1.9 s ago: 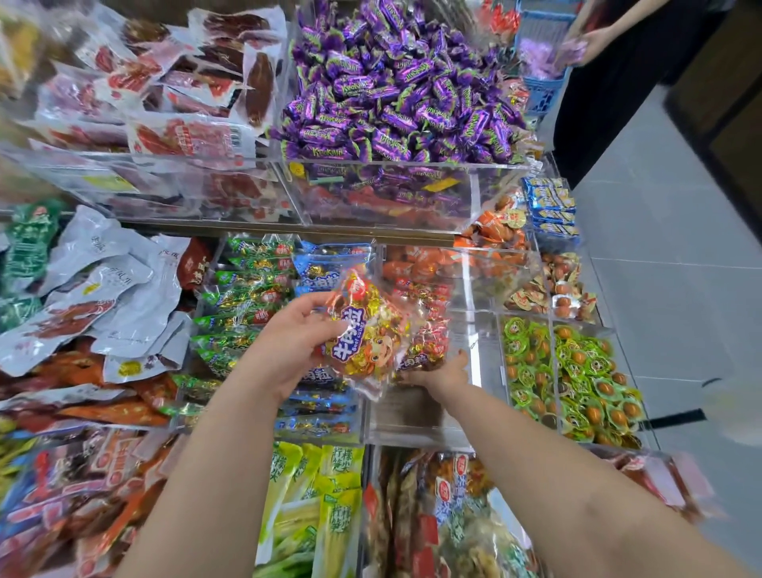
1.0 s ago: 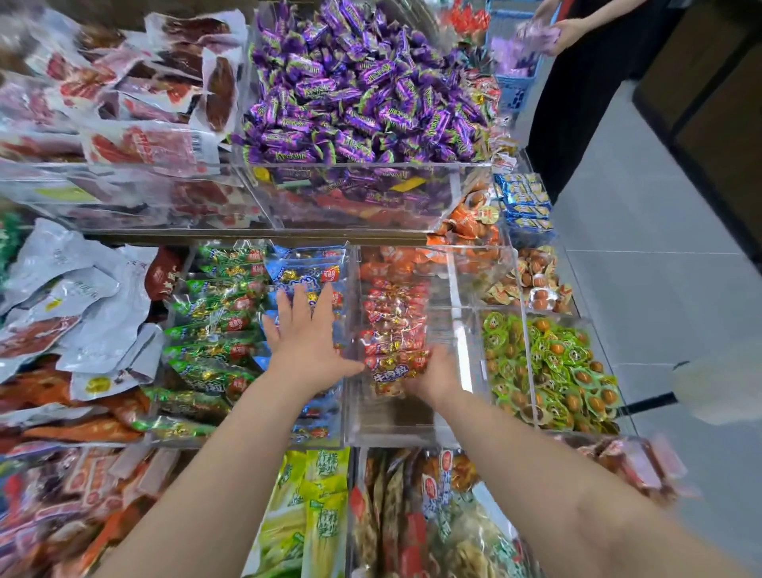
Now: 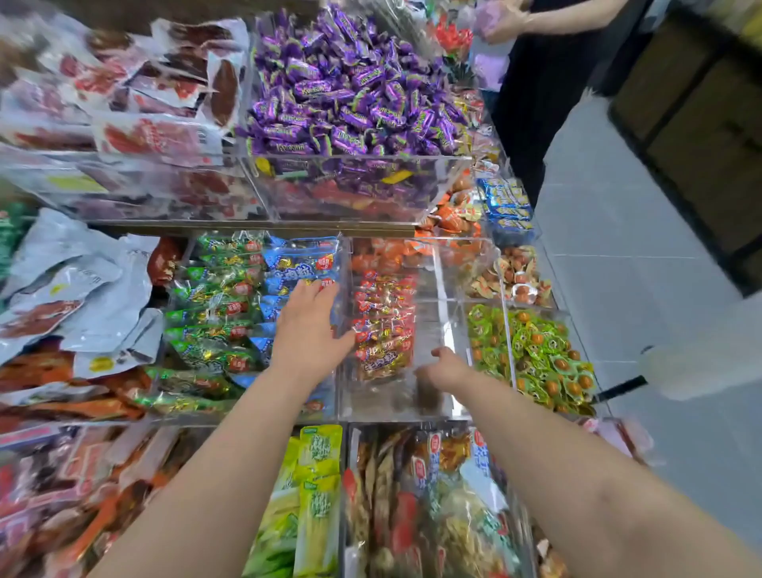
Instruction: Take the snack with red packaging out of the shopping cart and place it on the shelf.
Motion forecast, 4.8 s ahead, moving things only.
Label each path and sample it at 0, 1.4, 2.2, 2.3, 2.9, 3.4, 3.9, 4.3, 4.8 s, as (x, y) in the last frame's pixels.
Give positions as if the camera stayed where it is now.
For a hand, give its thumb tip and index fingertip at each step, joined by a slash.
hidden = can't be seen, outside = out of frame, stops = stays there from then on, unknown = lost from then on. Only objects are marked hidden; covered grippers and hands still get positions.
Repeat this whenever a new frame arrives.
left hand: (355, 329)/(336, 284) outside outside outside outside outside outside outside outside
right hand: (413, 370)/(435, 352) outside outside outside outside outside outside outside outside

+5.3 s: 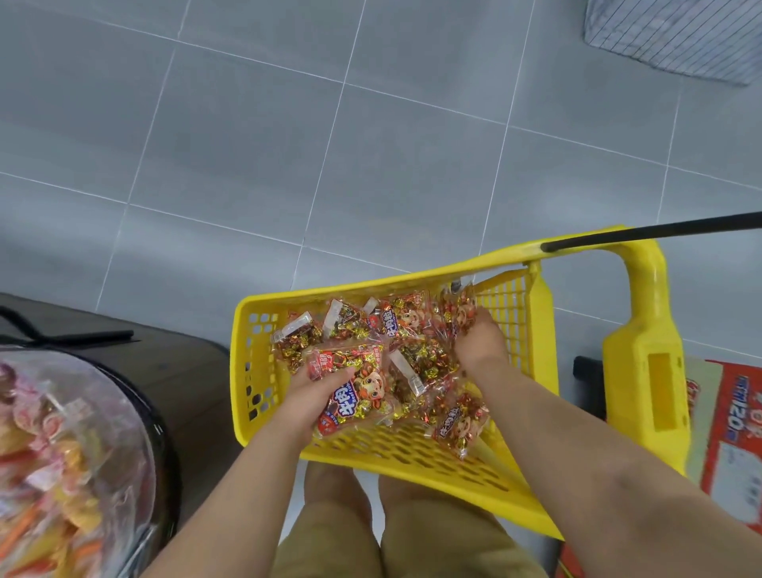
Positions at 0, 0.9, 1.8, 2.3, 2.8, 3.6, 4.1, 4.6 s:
red snack packet: (349, 385) outside outside outside outside outside outside outside
red snack packet: (456, 312) (36, 532) outside outside outside hidden hidden outside
left hand: (356, 372)/(343, 363) outside outside unknown
right hand: (467, 338)/(477, 309) (61, 493)/(33, 514) outside outside outside outside unknown

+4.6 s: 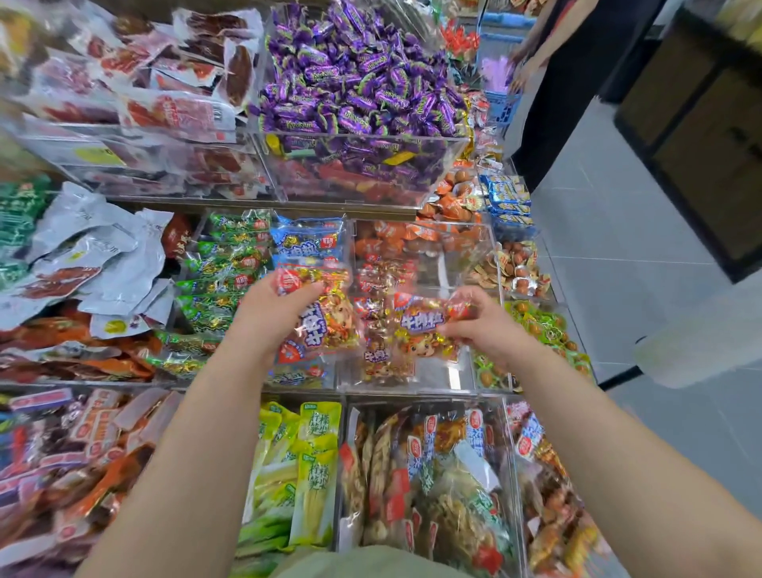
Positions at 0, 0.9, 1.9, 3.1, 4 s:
red snack packet: (317, 312) (336, 314) (383, 366) (376, 368) (385, 369)
red snack packet: (429, 325) (389, 369) (386, 339) stops
left hand: (323, 283)/(315, 276) (325, 304)/(333, 296) (355, 323)/(328, 272) (354, 326)/(326, 277) (346, 320)/(326, 276)
right hand: (436, 334)/(443, 304) (404, 383)/(406, 376) (400, 373)/(390, 357) (369, 375)/(376, 365) (430, 269)/(421, 280)

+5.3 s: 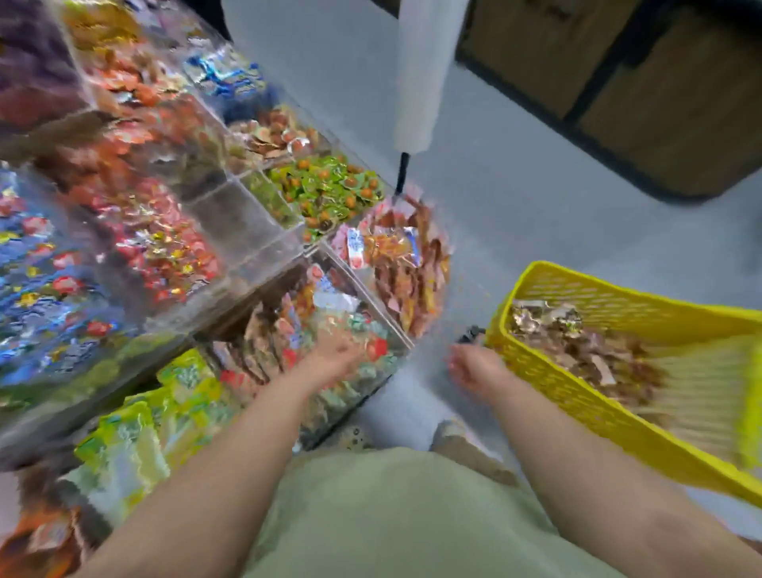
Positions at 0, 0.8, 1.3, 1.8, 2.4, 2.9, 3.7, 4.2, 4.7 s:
red snack packet: hidden (663, 424) (663, 424) (657, 410) (661, 347) (567, 335) hidden hidden hidden
red snack packet: hidden (602, 383) (602, 383) (602, 383) (601, 377) (600, 372) (585, 338) (549, 348) (561, 343)
red snack packet: hidden (605, 348) (605, 348) (605, 348) (605, 348) (605, 348) (605, 348) (597, 345) (619, 355)
left hand: (353, 357)/(358, 364) (514, 416)/(518, 423) unknown
right hand: (456, 358)/(453, 359) (671, 530)/(665, 535) (692, 396)/(699, 399) (652, 409)/(651, 425) (664, 355)/(657, 351) (610, 366)/(620, 376) (611, 330)/(605, 336) (602, 339)/(615, 350) (632, 356)/(622, 350)

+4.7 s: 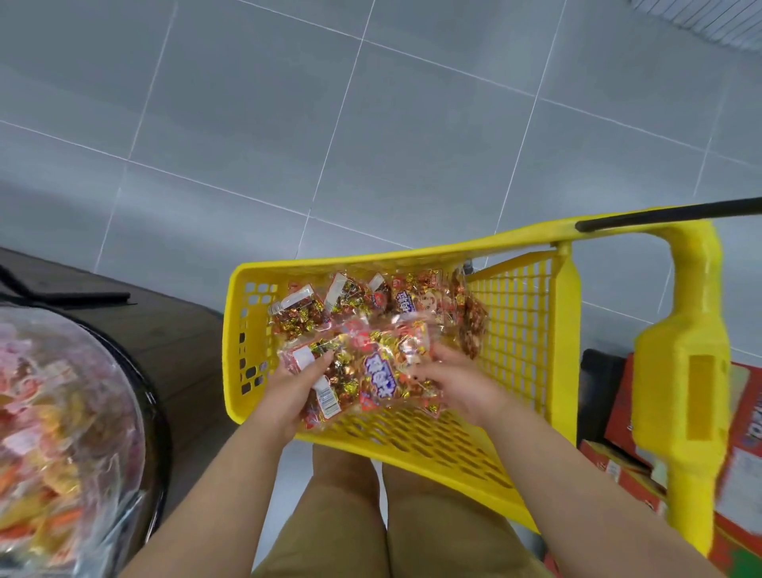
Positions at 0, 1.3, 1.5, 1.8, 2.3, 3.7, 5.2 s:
red snack packet: (324, 375) (279, 394) (255, 415) (119, 515) hidden hidden hidden
red snack packet: (395, 361) (329, 376) (312, 392) (179, 483) outside outside outside
red snack packet: (417, 298) (405, 309) (401, 308) (214, 399) outside outside hidden
left hand: (333, 352)/(325, 348) (307, 373)/(297, 359) (281, 397)/(270, 382) (140, 500)/(129, 475) outside outside outside
right hand: (401, 372)/(404, 342) (423, 308)/(427, 302) (417, 311)/(429, 297) (239, 367)/(245, 358) outside outside outside

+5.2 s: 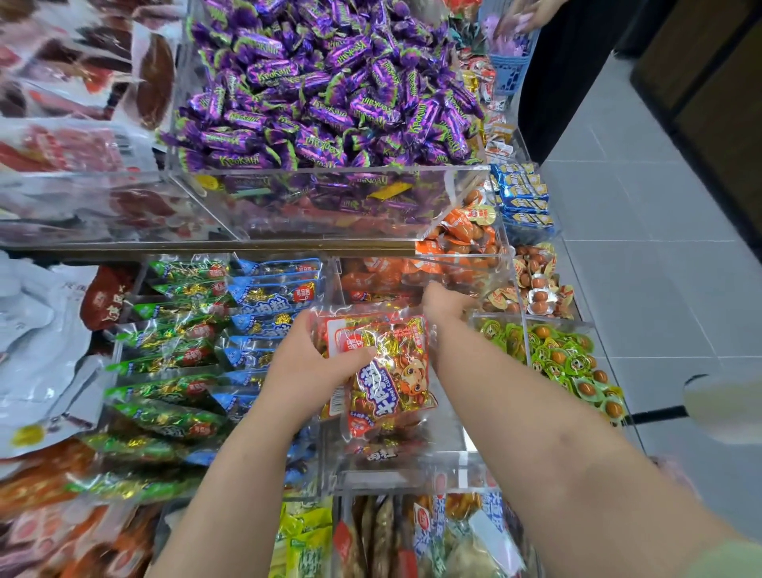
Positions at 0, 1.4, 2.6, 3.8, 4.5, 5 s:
red snack packet: hidden hidden hidden (352, 407) (384, 404) (373, 391)
red snack packet: hidden (321, 386) (381, 380) (456, 440) (462, 343) (435, 338)
red snack packet: (383, 369) (449, 323) (453, 318) (453, 318) hidden hidden
left hand: (375, 350)/(338, 314) (326, 355)/(298, 337) (389, 341)/(359, 327) (392, 409)/(331, 399) (381, 380)/(366, 376) (372, 371)/(358, 362)
right hand: (426, 285)/(468, 282) (441, 339)/(431, 338) (405, 362)/(411, 342) (523, 443)/(490, 441) (472, 333)/(449, 316) (457, 350)/(430, 296)

